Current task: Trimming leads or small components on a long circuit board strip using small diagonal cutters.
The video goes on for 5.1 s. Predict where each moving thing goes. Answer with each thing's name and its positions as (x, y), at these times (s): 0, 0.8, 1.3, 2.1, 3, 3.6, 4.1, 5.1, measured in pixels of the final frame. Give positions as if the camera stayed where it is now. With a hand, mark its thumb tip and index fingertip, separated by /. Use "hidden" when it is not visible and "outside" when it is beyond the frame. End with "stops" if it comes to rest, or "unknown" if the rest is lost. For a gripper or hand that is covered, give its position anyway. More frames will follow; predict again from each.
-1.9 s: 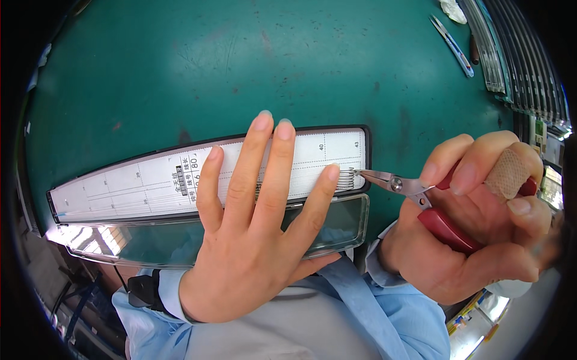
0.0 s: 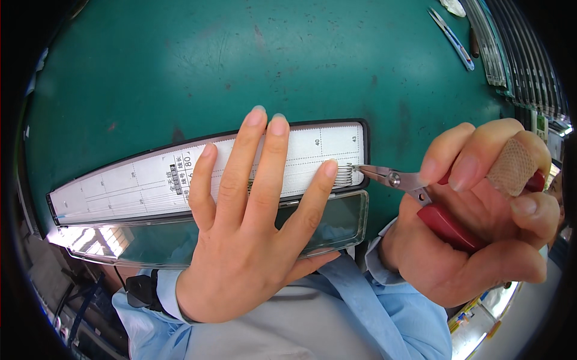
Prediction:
red-handled pliers: (422, 192) (422, 195) (427, 188) (427, 191) (429, 187) (427, 190) (422, 192) (452, 91)
right hand: (538, 286)/(536, 201) (547, 276)/(548, 209) (542, 271)/(554, 172) (540, 287)/(542, 201) (540, 281)/(540, 191) (537, 291)/(528, 211) (530, 302)/(533, 217) (448, 87)/(462, 72)

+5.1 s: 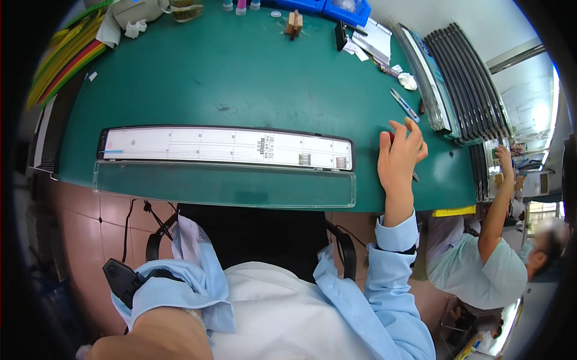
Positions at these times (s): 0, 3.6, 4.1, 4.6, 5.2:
red-handled pliers: (392, 139) (393, 158) stops

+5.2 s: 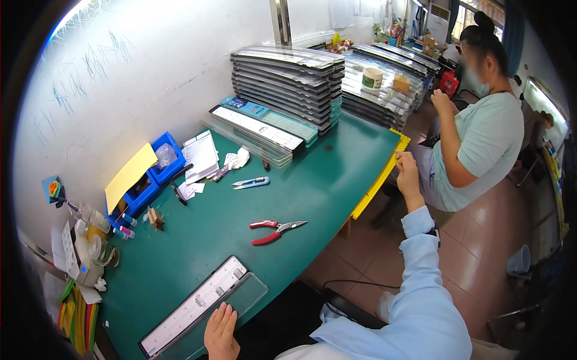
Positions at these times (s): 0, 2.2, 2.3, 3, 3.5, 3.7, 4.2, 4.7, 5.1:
left hand: (224, 329)/(235, 312) (175, 341)/(174, 339) (177, 341)/(176, 339) outside outside outside outside (183, 356)/(173, 357) (182, 351)/(173, 350)
right hand: (398, 165)/(398, 162) (186, 305)/(177, 296) (186, 325)/(175, 316) (172, 332)/(170, 335) (176, 349)/(173, 351) (176, 347)/(175, 350) (177, 347)/(175, 350) (167, 341)/(172, 339) (166, 346)/(171, 335)

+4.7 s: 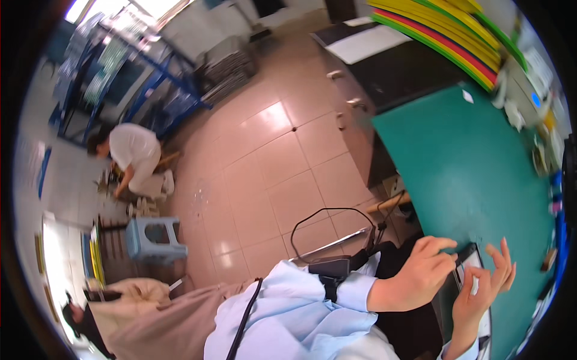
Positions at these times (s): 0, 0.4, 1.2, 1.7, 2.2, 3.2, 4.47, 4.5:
left hand: (444, 271)/(451, 265) (452, 274)/(458, 266) (455, 270)/(458, 260) (410, 207)/(425, 207) (412, 203)/(419, 204) (408, 202)/(423, 193) outside/(477, 338) outside/(478, 338)
right hand: (473, 268)/(472, 276) (471, 267)/(475, 273) (473, 270)/(475, 269) (513, 338)/(515, 338) (504, 302)/(509, 302) (483, 320)/(488, 318) outside outside

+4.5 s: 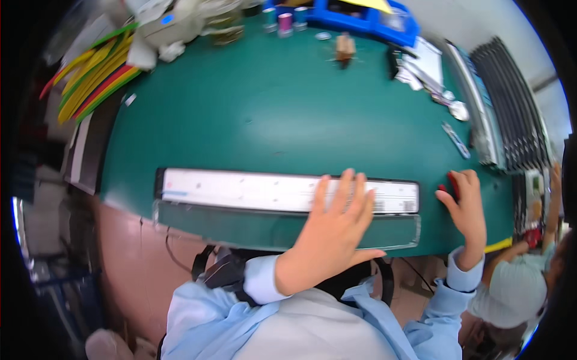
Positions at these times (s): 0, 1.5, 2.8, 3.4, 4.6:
red-handled pliers: (451, 186) (422, 196) (416, 194) (420, 195) (413, 198)
left hand: (378, 252)/(368, 195) (369, 263)/(368, 202) unknown
right hand: (443, 195)/(455, 175) (479, 227)/(451, 186) (474, 217)/(445, 185) (476, 230)/(450, 183) (474, 231)/(450, 187)

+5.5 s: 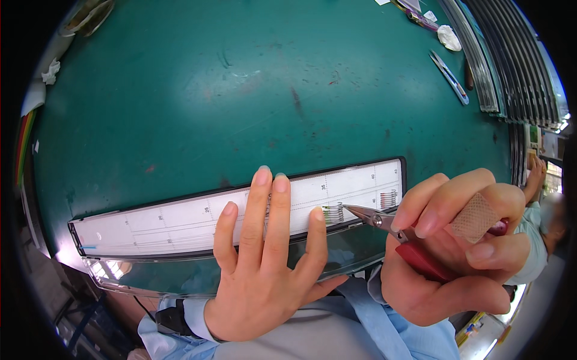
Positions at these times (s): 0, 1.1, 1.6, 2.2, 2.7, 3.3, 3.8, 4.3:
red-handled pliers: (401, 234) (405, 236) (508, 178) hidden hidden (433, 182) (443, 190) (440, 198)
long case with white card and clear lid: (238, 229) (238, 229) (238, 229) (238, 229) (202, 214) (232, 222) stops
left hand: (335, 274)/(321, 214) (334, 275)/(320, 211) (335, 271)/(306, 205) (349, 257)/(324, 192) (346, 275)/(329, 226) (362, 251)/(344, 183) (365, 255)/(348, 182) (367, 262)/(350, 190)
right hand: (499, 324)/(490, 250) (506, 326)/(481, 239) (490, 133)/(473, 126) (376, 91)/(378, 83) (374, 155)/(378, 144) (407, 157)/(426, 151) (512, 266)/(506, 173) (517, 268)/(502, 183)

